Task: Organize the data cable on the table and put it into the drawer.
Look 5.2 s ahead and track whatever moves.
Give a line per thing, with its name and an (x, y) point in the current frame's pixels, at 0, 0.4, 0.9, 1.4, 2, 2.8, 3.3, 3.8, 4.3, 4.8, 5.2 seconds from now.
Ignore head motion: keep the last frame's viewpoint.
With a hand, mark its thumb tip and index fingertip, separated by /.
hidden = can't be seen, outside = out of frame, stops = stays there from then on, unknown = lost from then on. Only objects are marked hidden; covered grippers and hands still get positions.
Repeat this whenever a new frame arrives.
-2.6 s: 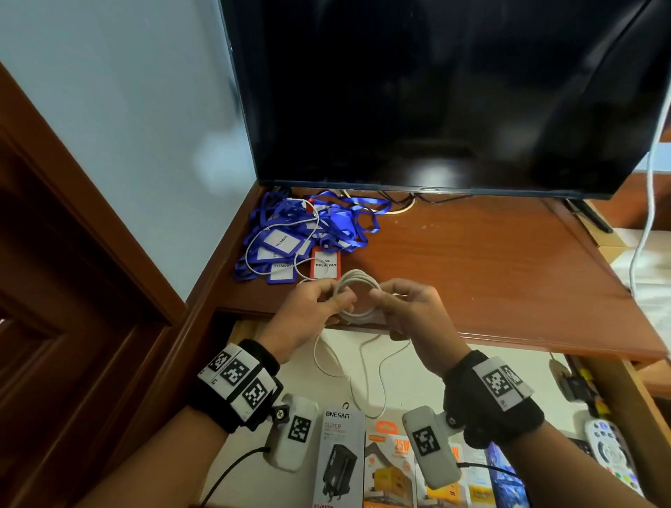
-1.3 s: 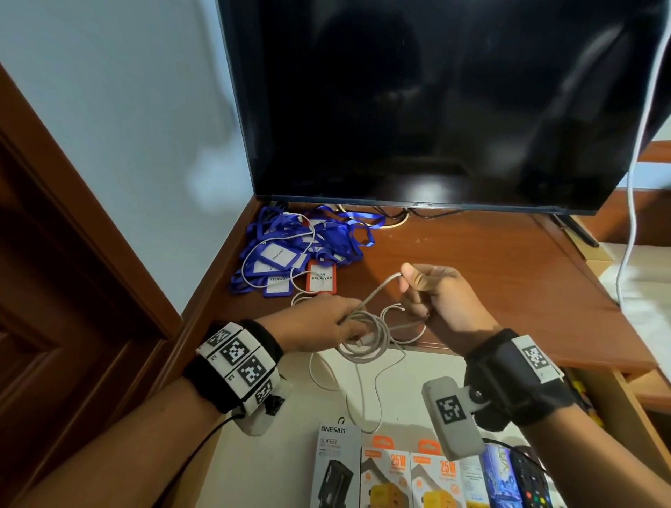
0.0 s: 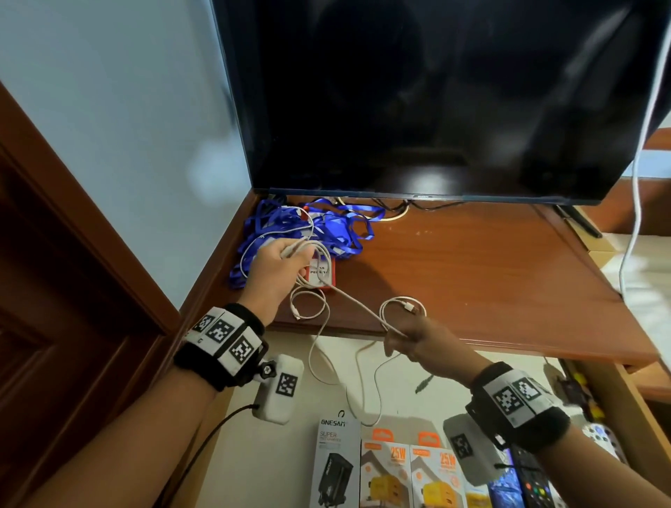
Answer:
thick white data cable: (327, 281) (326, 280) (364, 294) (347, 318) (359, 289) (375, 285) (372, 300) (367, 296) (356, 278) (374, 284) (354, 250)
left hand: (311, 247)/(312, 250) (283, 248)/(287, 261) (352, 270)/(358, 284) (339, 293)/(341, 311) (351, 259)/(354, 277) (352, 294)/(372, 288) (362, 270)/(379, 288) (300, 252)/(303, 266) (343, 265)/(357, 277) (353, 267)/(369, 286) (326, 237)/(317, 253)
right hand: (388, 341)/(390, 355) (429, 304)/(442, 324) (371, 294)/(360, 289) (421, 314)/(398, 294) (366, 293)/(366, 306) (389, 268)/(385, 292) (388, 291)/(397, 316) (421, 314)/(437, 319) (372, 281)/(390, 314) (425, 224)/(437, 262) (396, 296)/(404, 318)

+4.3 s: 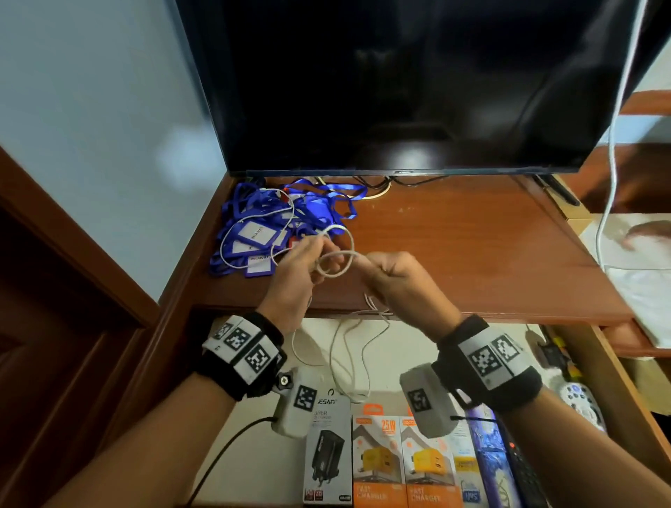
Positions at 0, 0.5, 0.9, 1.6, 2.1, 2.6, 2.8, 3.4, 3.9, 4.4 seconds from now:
thick white data cable: (335, 257) (354, 261) (333, 228) (320, 232) (342, 251) (351, 251) (337, 248) (317, 225) (320, 236) (353, 256)
left hand: (322, 245)/(337, 255) (332, 246)/(349, 264) (303, 216)/(292, 232) (290, 192)/(311, 216) (322, 232)/(331, 252) (332, 234)/(335, 261) (320, 222)/(322, 245) (284, 191)/(301, 205) (297, 214)/(303, 235) (351, 236)/(364, 258)
right hand: (351, 258)/(370, 291) (404, 197)/(416, 235) (378, 273)/(387, 295) (323, 301)/(337, 321) (366, 238)/(373, 260) (381, 185)/(405, 230) (376, 209)/(385, 248) (347, 287)/(365, 299) (366, 271)/(390, 290) (367, 238)/(377, 263)

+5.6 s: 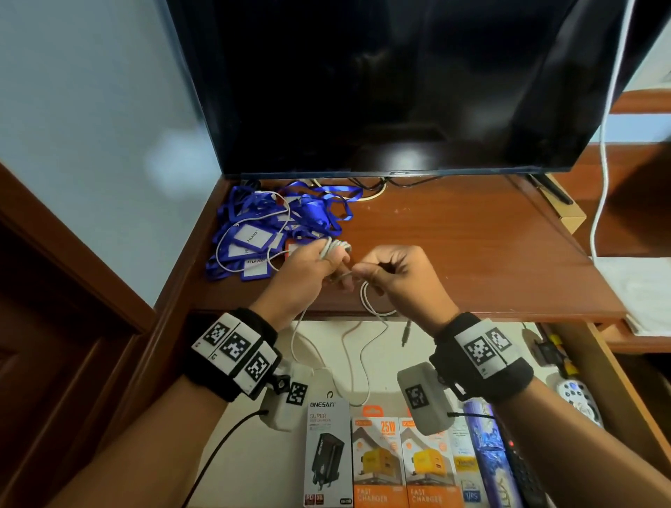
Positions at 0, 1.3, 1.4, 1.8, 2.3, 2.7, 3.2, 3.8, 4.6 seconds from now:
thick white data cable: (339, 256) (360, 274) (359, 273) (359, 296) (370, 283) (371, 279) (367, 287) (361, 294) (355, 286)
left hand: (339, 246)/(348, 266) (357, 272)/(368, 269) (353, 270)/(365, 264) (351, 288)/(358, 296) (360, 275)/(370, 266) (363, 271)/(362, 263) (360, 278)/(356, 264) (357, 288)/(351, 271) (343, 277)/(339, 259)
right hand: (352, 265)/(361, 282) (361, 252)/(361, 274) (359, 253)/(359, 274) (383, 271)/(384, 274) (366, 279)/(365, 276) (384, 277)/(366, 274) (370, 286)/(371, 283) (367, 292)/(364, 282) (389, 287)/(392, 292)

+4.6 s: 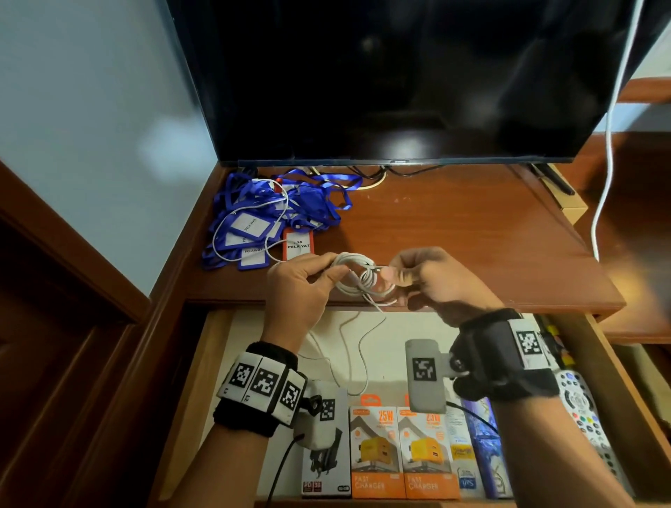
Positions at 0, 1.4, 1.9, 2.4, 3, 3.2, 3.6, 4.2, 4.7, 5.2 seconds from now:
thick white data cable: (355, 275) (368, 280) (363, 288) (354, 286) (343, 296) (336, 311) (305, 344) (233, 447) (223, 463) (207, 476)
thin white data cable: (344, 348) (344, 348) (344, 348) (344, 348) (344, 348) (344, 348) (344, 348) (345, 333) (299, 331) (280, 340)
left hand: (342, 267)/(338, 248) (354, 269)/(359, 272) (349, 271)/(359, 275) (357, 289)/(353, 272) (348, 309)/(351, 308) (341, 320)/(340, 313) (307, 351)/(302, 341) (229, 438)/(230, 419) (219, 435)/(229, 431) (240, 442)/(242, 429)
right hand: (389, 277)/(393, 282) (374, 286)/(364, 278) (364, 293)/(359, 295) (367, 295)/(366, 290) (353, 294)/(357, 293) (348, 314)/(349, 313) (344, 323)/(353, 330) (374, 320)/(371, 296) (335, 296)/(330, 290) (287, 311)/(298, 311)

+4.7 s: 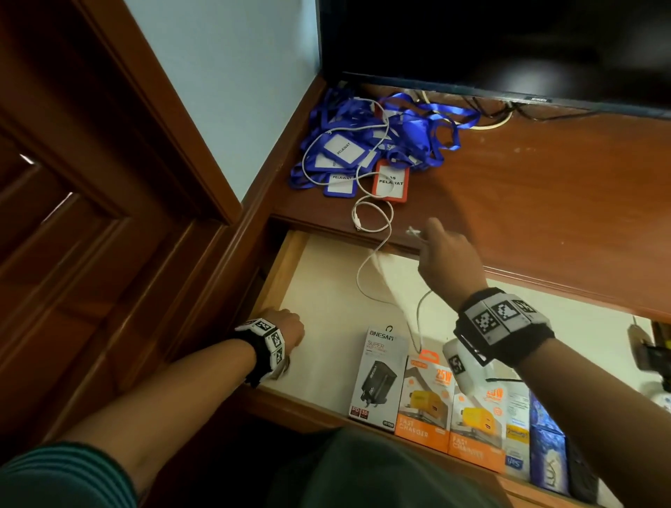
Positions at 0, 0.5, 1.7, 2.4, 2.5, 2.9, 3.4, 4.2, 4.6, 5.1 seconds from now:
thin white data cable: (393, 272) (386, 268) (557, 187) (568, 113) (582, 111) (552, 215) (571, 140) (515, 225) (514, 231) (487, 259)
left hand: (282, 343)/(290, 342) (301, 355)/(303, 344) (580, 85)/(571, 113) (461, 102)/(448, 131) (475, 71)/(460, 111) (632, 93)/(596, 141) (572, 128)/(535, 168) (527, 220)/(502, 237) (417, 231)/(415, 246) (484, 234)/(489, 256)
right hand: (429, 245)/(423, 238) (380, 248)/(392, 251) (557, 166)/(620, 29) outside outside (592, 222)/(542, 124) (569, 164)/(563, 174) (512, 247)/(500, 228) (612, 233)/(652, 249) (499, 283)/(502, 228)

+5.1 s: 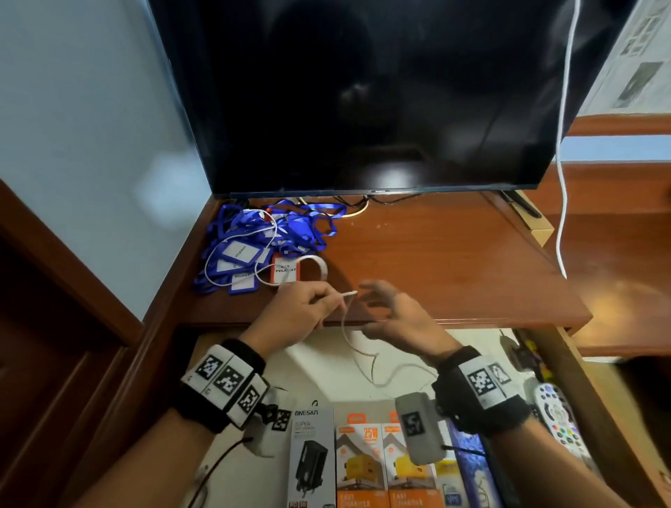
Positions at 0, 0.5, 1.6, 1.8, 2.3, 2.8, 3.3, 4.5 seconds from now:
thin white data cable: (345, 314) (363, 355) (357, 366) (353, 370) (376, 338) (338, 383) (343, 332) (332, 322)
left hand: (338, 297)/(344, 312) (331, 361)/(324, 370) (327, 332)/(333, 339) (319, 339)/(317, 350) (276, 320)/(271, 337) (287, 311)/(311, 317) (318, 323)/(327, 352) (261, 303)/(250, 324)
right hand: (362, 331)/(355, 289) (370, 354)/(377, 365) (332, 370)/(336, 381) (362, 359)/(369, 364) (409, 339)/(420, 334) (333, 382)/(341, 393) (367, 323)/(365, 347) (382, 339)/(396, 346)

